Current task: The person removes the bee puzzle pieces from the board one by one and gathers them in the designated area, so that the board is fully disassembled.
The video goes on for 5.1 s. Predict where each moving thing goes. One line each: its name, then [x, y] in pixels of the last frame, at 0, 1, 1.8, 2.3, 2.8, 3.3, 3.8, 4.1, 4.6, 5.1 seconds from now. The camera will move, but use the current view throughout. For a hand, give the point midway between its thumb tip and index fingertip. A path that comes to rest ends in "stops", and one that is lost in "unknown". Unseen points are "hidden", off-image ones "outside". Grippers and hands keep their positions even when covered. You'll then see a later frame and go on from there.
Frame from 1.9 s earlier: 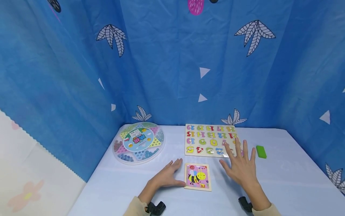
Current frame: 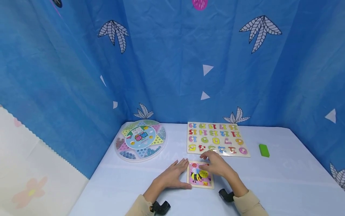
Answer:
pink corner puzzle piece with red flower: [194, 166] [195, 166] [194, 165] [194, 165] [194, 165] [194, 164] [197, 164] [205, 163] [215, 164] [218, 165]
right hand: [199, 165] [192, 170] [192, 169] [192, 169] [193, 168] [193, 168] [197, 167] [204, 167] [214, 167] [219, 169]

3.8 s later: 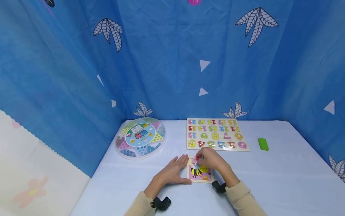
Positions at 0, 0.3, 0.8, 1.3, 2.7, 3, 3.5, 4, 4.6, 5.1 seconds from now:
pink corner puzzle piece with red flower: [197, 160] [205, 159] [214, 160] [217, 160] stops
right hand: [196, 163] [203, 163] [214, 163] [218, 164] [218, 162] [211, 164] [201, 164] [198, 165] stops

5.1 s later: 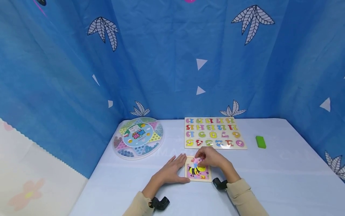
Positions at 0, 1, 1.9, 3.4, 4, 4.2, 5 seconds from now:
pink edge puzzle piece with blue wing tip: [197, 161] [197, 161] [199, 160] [223, 158] [226, 159] stops
right hand: [196, 164] [196, 163] [199, 162] [224, 162] stops

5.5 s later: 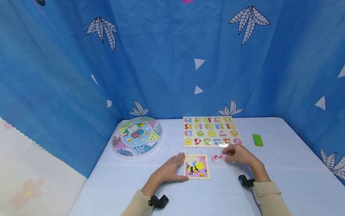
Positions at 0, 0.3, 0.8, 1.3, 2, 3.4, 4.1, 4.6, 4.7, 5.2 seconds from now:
right hand: [224, 159] [221, 158] [216, 159] [208, 160] [202, 161] stops

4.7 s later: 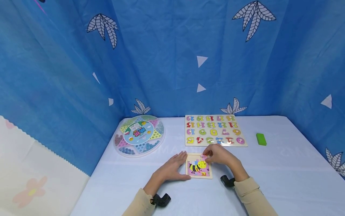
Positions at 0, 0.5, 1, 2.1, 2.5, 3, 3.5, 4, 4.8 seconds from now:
pink corner puzzle piece with bee antennae: [204, 158] [204, 158] [205, 158] [215, 158] [217, 158] [224, 158] [230, 158] [233, 158] [237, 158]
right hand: [204, 160] [204, 161] [204, 161] [215, 160] [218, 160] [224, 160] [229, 160] [234, 160] [238, 159]

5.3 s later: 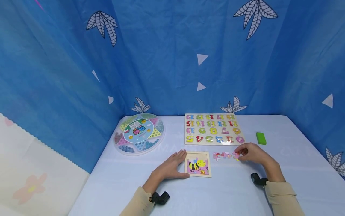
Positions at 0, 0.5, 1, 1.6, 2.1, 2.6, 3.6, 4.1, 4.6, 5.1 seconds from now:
right hand: [238, 158] [238, 158] [237, 157] [234, 155] [222, 154] [210, 156] [194, 161] [190, 165] stops

